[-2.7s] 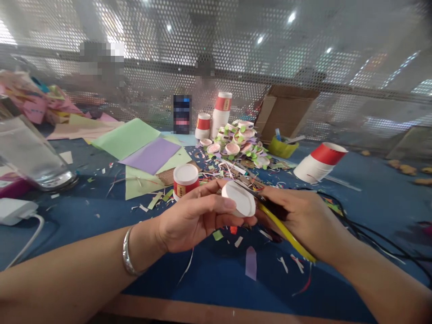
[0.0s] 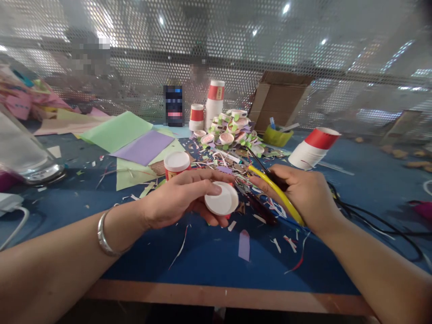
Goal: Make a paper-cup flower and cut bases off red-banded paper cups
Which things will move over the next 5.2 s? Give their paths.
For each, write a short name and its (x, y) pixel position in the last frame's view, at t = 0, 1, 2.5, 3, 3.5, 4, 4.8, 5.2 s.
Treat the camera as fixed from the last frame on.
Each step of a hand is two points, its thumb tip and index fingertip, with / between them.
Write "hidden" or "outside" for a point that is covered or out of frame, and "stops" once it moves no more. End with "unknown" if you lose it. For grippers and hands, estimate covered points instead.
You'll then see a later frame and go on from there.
white paper cup base: (221, 199) (198, 209) stops
yellow and red scissors: (271, 184) (269, 186) (264, 189) (263, 197) (258, 205) stops
red-banded paper cup: (178, 166) (179, 171) (218, 149) (219, 148) (220, 147) (225, 146) stops
left hand: (225, 189)/(236, 182) (184, 188)/(184, 160) (211, 155)/(207, 153) (215, 161)/(208, 139) (218, 165)/(200, 149) (223, 169)/(202, 149) (217, 173)/(199, 154) (218, 175)/(203, 155)
right hand: (251, 178)/(282, 193) (250, 180)/(276, 190) (245, 194)/(249, 195) (269, 217)/(243, 200) (271, 210)/(238, 208) (255, 205)/(236, 207) (249, 203)/(239, 213) (244, 202)/(238, 212)

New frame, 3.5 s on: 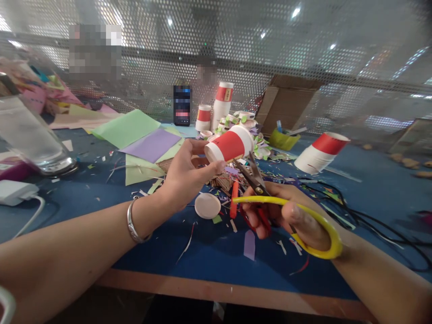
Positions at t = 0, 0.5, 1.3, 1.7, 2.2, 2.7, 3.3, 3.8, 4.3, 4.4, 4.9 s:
red-banded paper cup: (229, 147) (235, 146) (234, 145) (236, 146) (240, 150) (247, 157) (253, 158) stops
left hand: (228, 164)/(210, 148) (233, 168)/(212, 148) (226, 172)/(210, 153) (228, 174)/(214, 153) (230, 176)/(216, 157) (237, 183)/(223, 163) (243, 172)/(224, 161) (243, 173)/(223, 165) (245, 174)/(225, 167) (244, 175)/(226, 166) (239, 182)/(235, 164)
right hand: (283, 209)/(246, 207) (267, 204)/(244, 207) (259, 202)/(247, 213) (255, 201)/(245, 211) (250, 198)/(245, 211) (248, 196)/(250, 212) (249, 199)/(247, 208) (241, 198)/(255, 212) (240, 197)/(256, 216) (239, 197)/(257, 216) (240, 198)/(254, 219)

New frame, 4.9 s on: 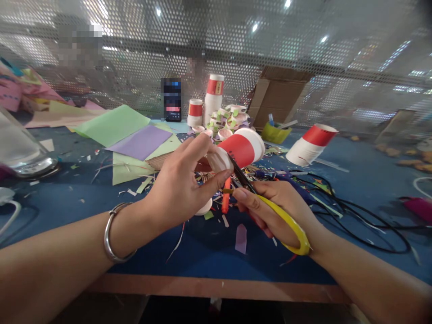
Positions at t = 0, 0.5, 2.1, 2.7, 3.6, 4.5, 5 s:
yellow and red scissors: (257, 197) (257, 197) (259, 201) (260, 203) (260, 202) (259, 206) (259, 207)
left hand: (228, 177)/(223, 158) (230, 164)/(211, 152) (234, 178)/(227, 167) (231, 182)/(232, 166) (241, 175)/(219, 166) (231, 183)/(222, 160) unknown
right hand: (228, 193)/(244, 213) (227, 194)/(246, 213) (229, 197)/(245, 218) (229, 197)/(244, 217) (230, 199)/(252, 218) (230, 200)/(254, 222) (229, 201)/(251, 224)

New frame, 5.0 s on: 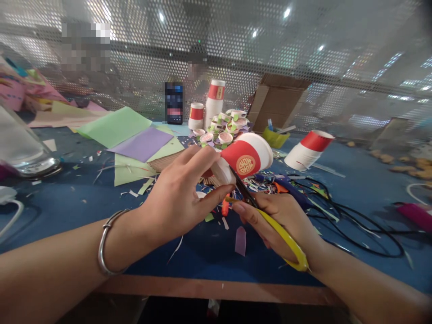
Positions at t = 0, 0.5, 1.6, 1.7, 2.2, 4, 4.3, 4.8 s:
red-banded paper cup: (245, 154) (246, 155) (248, 159) (249, 160) (250, 156) hidden (257, 152) (248, 153)

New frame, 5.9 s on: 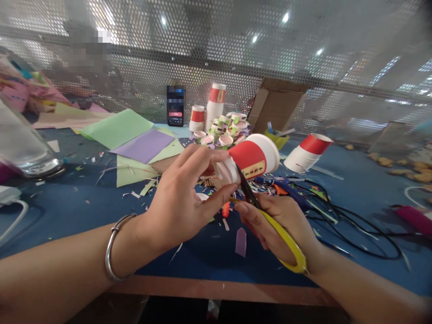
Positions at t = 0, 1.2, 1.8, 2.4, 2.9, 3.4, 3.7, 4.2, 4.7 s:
yellow and red scissors: (261, 212) (258, 206) (257, 205) (263, 199) (259, 218) (258, 217) (252, 214) (249, 217) (249, 217)
red-banded paper cup: (252, 158) (249, 164) (248, 162) (236, 175) (236, 175) (236, 175) (236, 175) (231, 173) (291, 125)
white paper cup base: hidden hidden hidden (222, 166) (198, 160) (198, 163) stops
left hand: (233, 187)/(233, 163) (240, 184)/(225, 168) (237, 181)/(222, 167) (231, 168)/(222, 154) (192, 147)/(203, 144) (190, 153)/(205, 155) stops
right hand: (231, 206)/(248, 226) (229, 201)/(247, 221) (227, 200)/(248, 220) (235, 191)/(252, 209) (238, 215)/(253, 217) (243, 217)/(250, 210) (248, 214)/(244, 203) (235, 182)/(240, 163) (293, 135)/(305, 113)

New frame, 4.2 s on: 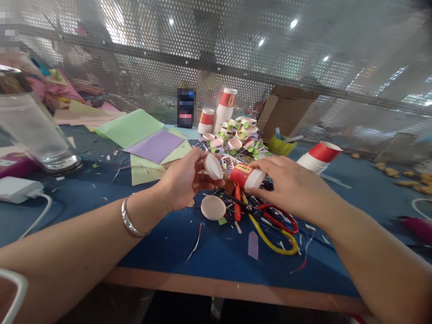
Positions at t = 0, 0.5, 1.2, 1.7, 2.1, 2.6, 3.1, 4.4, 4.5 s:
yellow and red scissors: (263, 222) (263, 222) (263, 222) (263, 222) (264, 221) (275, 207) (287, 164) (271, 193) (271, 193)
red-banded paper cup: (247, 177) (314, 135) (339, 139) (328, 152) stops
white paper cup base: (213, 167) (215, 167) (216, 169) (216, 170) (214, 166) (220, 157) (230, 162) (247, 180) (246, 179)
left hand: (208, 155)/(220, 159) (211, 155)/(221, 157) (212, 158)/(221, 162) (211, 157)/(220, 161) (209, 156)/(217, 154) (215, 154)/(221, 139) (228, 161)/(228, 151) (243, 182)/(243, 170) (241, 179)/(241, 170)
right hand: (248, 186)/(252, 168) (308, 143)/(320, 122) (325, 141)/(334, 136) unknown

